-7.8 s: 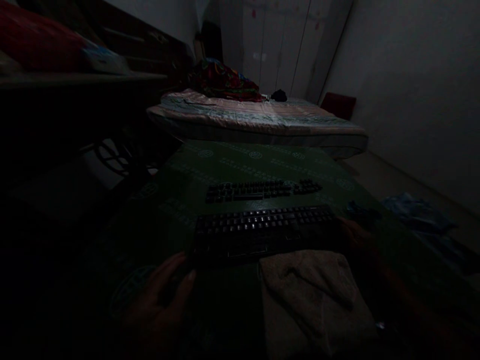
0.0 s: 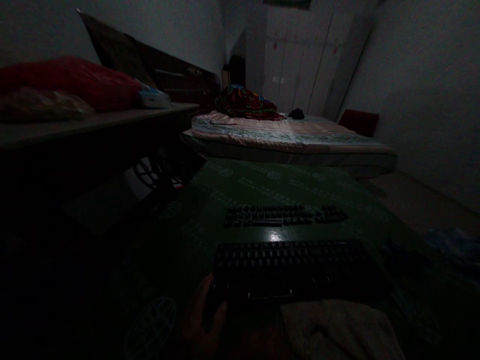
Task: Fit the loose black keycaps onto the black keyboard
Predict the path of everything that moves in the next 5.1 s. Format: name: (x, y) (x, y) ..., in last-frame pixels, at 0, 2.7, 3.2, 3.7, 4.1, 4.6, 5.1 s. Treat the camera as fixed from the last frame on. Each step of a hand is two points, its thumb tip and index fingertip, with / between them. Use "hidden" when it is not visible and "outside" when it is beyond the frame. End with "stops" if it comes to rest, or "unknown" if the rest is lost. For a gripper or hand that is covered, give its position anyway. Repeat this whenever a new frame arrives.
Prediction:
black keyboard: (296, 270) (305, 274) stops
black keycap: (232, 210) (221, 219) (209, 291) (212, 311) (216, 311) (213, 285) (218, 280)
left hand: (217, 300)/(210, 280) (217, 221)/(218, 220) (206, 302)/(213, 292) (209, 332)/(215, 315) (210, 332)/(214, 315) (207, 292)/(211, 286) (214, 288)/(221, 283)

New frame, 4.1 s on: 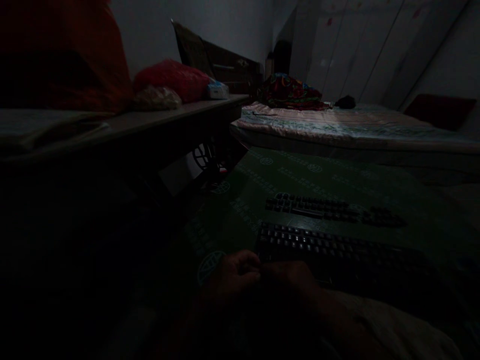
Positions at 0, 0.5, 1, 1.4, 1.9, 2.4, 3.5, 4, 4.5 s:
black keycap: (260, 267) (257, 247) (260, 245) (260, 246) (261, 246) (261, 246) stops
left hand: (258, 278)/(260, 269) (253, 250)/(256, 247) (258, 250)/(263, 248) stops
right hand: (268, 284)/(264, 284) (273, 250)/(271, 251) (271, 251)/(270, 253) (268, 253)/(271, 258) (268, 254)/(272, 258) (267, 254)/(271, 258) (270, 260)/(265, 251) (269, 268)/(264, 252) (270, 265)/(264, 250)

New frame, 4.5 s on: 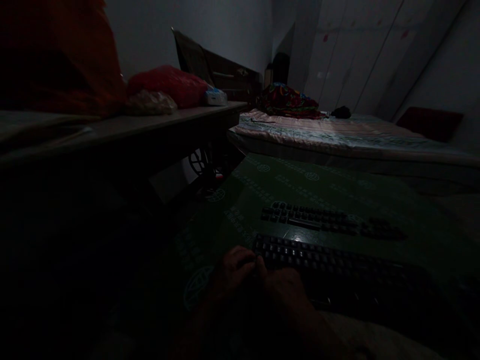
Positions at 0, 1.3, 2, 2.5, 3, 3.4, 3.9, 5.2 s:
black keycap: (257, 257) (258, 259) (258, 259) (258, 261) (257, 264) (257, 267) (257, 266) (260, 270)
left hand: (253, 264)/(258, 262) (252, 265)/(257, 260) (252, 265)/(256, 261) (252, 269)/(255, 266) (251, 272)/(255, 270) stops
right hand: (265, 283)/(260, 265) (267, 271)/(264, 266) (264, 270)/(264, 267) (266, 276)/(265, 273) (267, 275)/(262, 274) (268, 275)/(263, 269) (269, 275)/(264, 267) (266, 276)/(267, 283)

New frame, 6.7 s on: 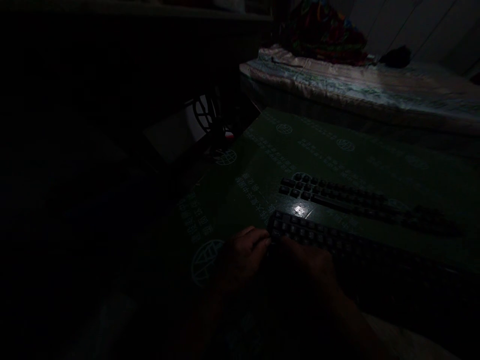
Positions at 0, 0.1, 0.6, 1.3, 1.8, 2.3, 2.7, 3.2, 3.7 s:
right hand: (286, 250)/(282, 247) (288, 251)/(283, 247) (287, 254)/(283, 251) (284, 253)/(282, 250) (286, 253)/(283, 250) (286, 257)/(280, 243) (286, 256)/(279, 243) (284, 260)/(279, 241) (282, 261)/(277, 243)

